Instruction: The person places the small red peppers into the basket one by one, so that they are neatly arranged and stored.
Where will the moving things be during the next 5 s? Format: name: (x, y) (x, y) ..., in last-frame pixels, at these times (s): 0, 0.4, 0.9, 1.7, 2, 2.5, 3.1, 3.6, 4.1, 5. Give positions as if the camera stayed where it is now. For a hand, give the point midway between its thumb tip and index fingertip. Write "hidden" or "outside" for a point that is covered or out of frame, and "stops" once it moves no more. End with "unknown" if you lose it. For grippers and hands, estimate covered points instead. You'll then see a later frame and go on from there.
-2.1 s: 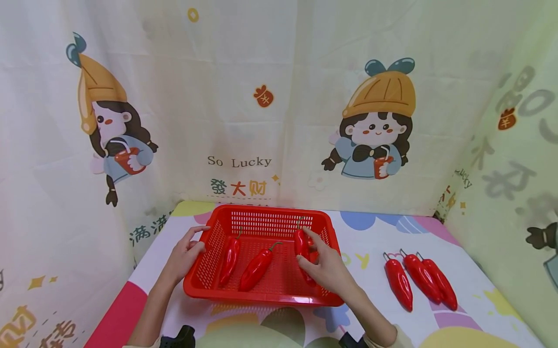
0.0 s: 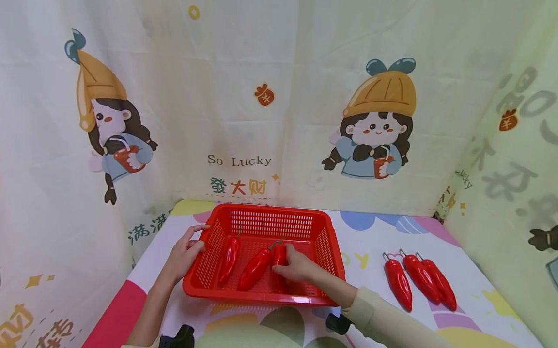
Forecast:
small red pepper: (279, 264) (268, 267) stops
right hand: (276, 262) (273, 257) (275, 255) (290, 240) (300, 237) (321, 236) (340, 235) (352, 239) (359, 249) (377, 262)

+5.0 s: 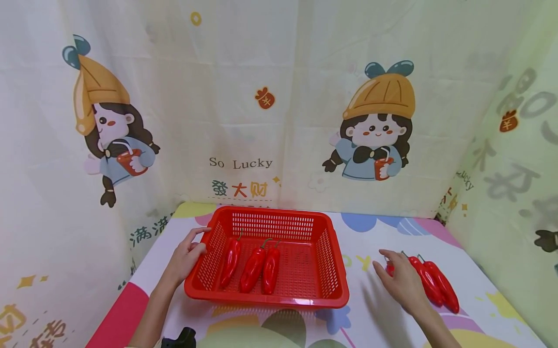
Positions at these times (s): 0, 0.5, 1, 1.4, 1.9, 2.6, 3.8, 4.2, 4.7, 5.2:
small red pepper: (391, 270) (395, 275) (396, 275) (396, 276) (396, 275) (397, 276) (390, 269) (383, 265) (374, 261) (363, 254)
right hand: (379, 263) (388, 268) (394, 271) (395, 274) (395, 275) (397, 277) (389, 264) (382, 260) (375, 254) (364, 248)

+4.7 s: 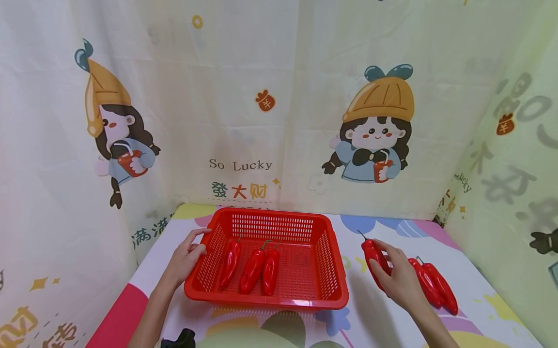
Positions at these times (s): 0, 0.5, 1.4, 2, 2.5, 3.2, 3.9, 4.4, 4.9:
small red pepper: (375, 262) (365, 256) (336, 249) (316, 249) (305, 254) (296, 265) (283, 272) stops
right hand: (374, 256) (363, 250) (332, 243) (313, 242) (301, 248) (293, 257) (287, 265) (288, 262) (298, 249)

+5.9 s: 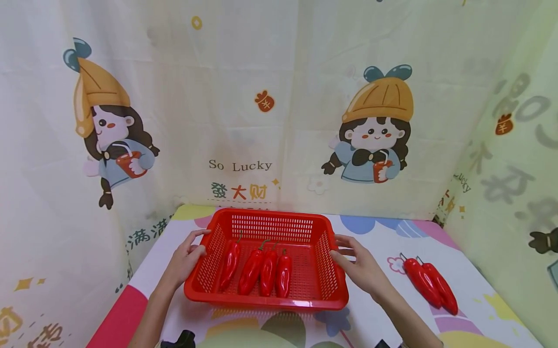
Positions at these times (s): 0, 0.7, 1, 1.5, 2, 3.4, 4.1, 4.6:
small red pepper: (423, 281) (423, 281) (423, 281) (423, 281) (423, 281) (415, 269) (415, 270) (411, 277)
right hand: (333, 248) (353, 251) (361, 253) (373, 257) (388, 259) (418, 265) (421, 269) (414, 275)

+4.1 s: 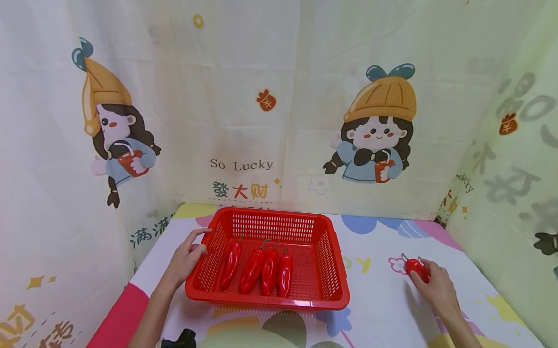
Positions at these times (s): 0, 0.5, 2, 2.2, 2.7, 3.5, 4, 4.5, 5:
small red pepper: (417, 271) (413, 278) (391, 261) (385, 259) (373, 253) (351, 252) (335, 250) (321, 254) (310, 260)
right hand: (423, 270) (416, 276) (393, 258) (388, 256) (374, 250) (352, 247) (335, 246) (319, 251) (307, 256)

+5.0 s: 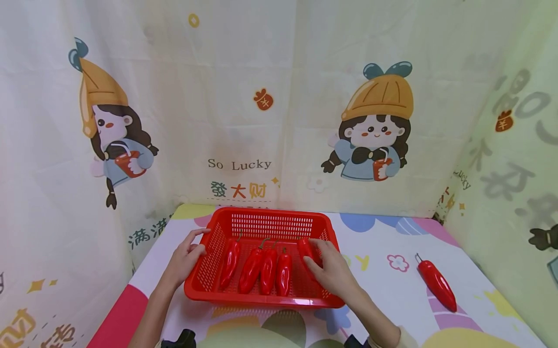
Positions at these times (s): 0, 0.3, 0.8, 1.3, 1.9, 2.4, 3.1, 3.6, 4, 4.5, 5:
small red pepper: (309, 259) (304, 262) (299, 266) (294, 271) stops
right hand: (306, 255) (302, 257) (296, 263) (291, 270) (291, 266) (296, 259) (317, 252) (332, 251) (341, 253) (349, 259) (358, 263)

